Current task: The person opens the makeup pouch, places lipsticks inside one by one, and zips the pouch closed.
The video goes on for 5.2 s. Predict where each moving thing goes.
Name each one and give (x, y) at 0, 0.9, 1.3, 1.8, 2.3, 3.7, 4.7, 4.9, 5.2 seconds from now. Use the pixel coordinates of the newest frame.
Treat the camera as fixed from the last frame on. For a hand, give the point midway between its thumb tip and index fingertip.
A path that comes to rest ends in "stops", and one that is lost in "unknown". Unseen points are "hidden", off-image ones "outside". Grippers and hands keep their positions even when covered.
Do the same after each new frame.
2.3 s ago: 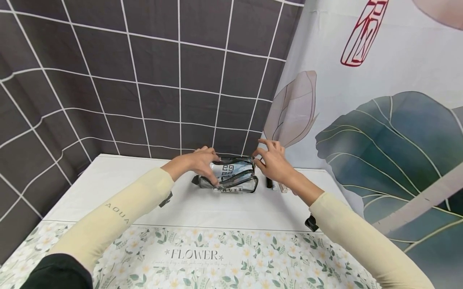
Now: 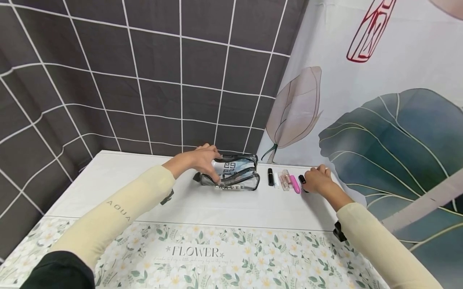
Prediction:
black lipstick: (303, 182) (303, 173) (291, 165) (272, 156) (259, 152) hidden hidden hidden hidden
right hand: (312, 187) (313, 181) (301, 173) (283, 164) (269, 157) (239, 163) (255, 156) (259, 155) (269, 154)

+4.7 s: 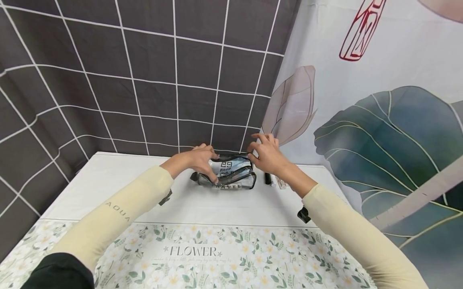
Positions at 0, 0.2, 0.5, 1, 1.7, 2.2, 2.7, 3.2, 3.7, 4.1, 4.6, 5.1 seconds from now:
bright pink lipstick: (291, 183) (291, 183) (291, 183) (291, 183) (291, 183) (290, 180) (290, 179) (293, 177) (289, 165) (279, 158) (265, 152) (251, 151)
right hand: (251, 154) (255, 154) (265, 153) (280, 161) (294, 177) (298, 188) (299, 187) (300, 181) (298, 173) (288, 165) (274, 156) (261, 153)

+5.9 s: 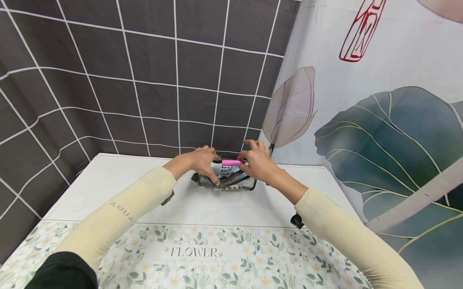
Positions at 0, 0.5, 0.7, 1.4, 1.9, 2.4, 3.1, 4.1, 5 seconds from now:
bright pink lipstick: (232, 162) (238, 179) stops
rose-gold and clear lipstick: (285, 179) (285, 179) (285, 179) (285, 179) (285, 179) (285, 179) (285, 175) (288, 175) (287, 160)
right hand: (241, 163) (238, 165) (239, 164) (251, 157) (267, 153) (280, 167) (293, 180) (299, 183) (297, 167)

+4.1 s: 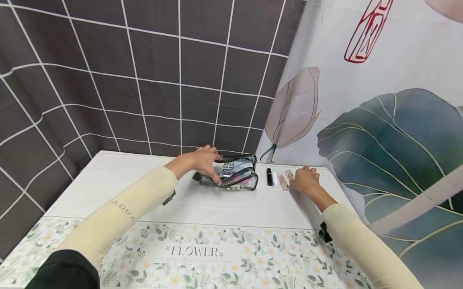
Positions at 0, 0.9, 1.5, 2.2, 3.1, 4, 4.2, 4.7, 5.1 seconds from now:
rose-gold and clear lipstick: (290, 176) (289, 160) (271, 152) (253, 149) (230, 161) (227, 178) (227, 178) hidden hidden
right hand: (300, 184) (299, 168) (281, 157) (262, 153) (238, 161) (241, 161) (244, 159) (256, 156) (265, 157)

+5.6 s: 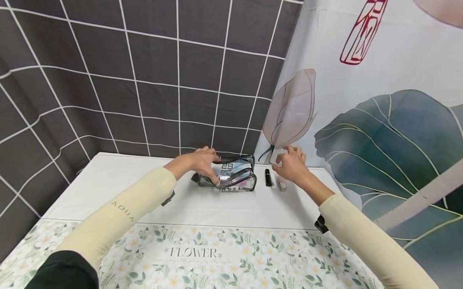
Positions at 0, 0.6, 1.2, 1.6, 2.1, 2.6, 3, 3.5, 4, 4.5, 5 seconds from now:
rose-gold and clear lipstick: (281, 183) (281, 183) (280, 180) (280, 179) (277, 162) (265, 151) (250, 148) (233, 157) (227, 175) stops
right hand: (279, 165) (288, 181) (288, 187) (290, 185) (287, 169) (272, 156) (260, 152) (243, 160) (237, 165) (239, 163) (247, 157)

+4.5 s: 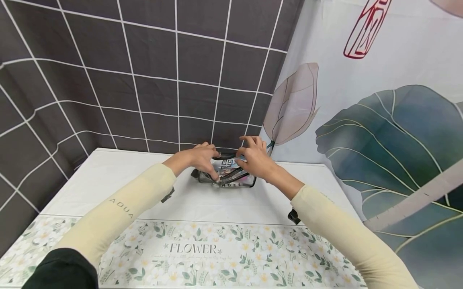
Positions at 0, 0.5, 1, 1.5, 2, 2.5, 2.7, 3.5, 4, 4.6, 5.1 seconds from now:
white lipstick: (274, 178) (274, 178) (274, 178) (274, 178) (274, 178) (275, 175) (275, 173) (277, 153) (262, 146) (239, 156) (223, 163)
right hand: (239, 159) (248, 154) (266, 149) (277, 172) (280, 179) (283, 182) (283, 181) (287, 162) (271, 153) (248, 159) (232, 164)

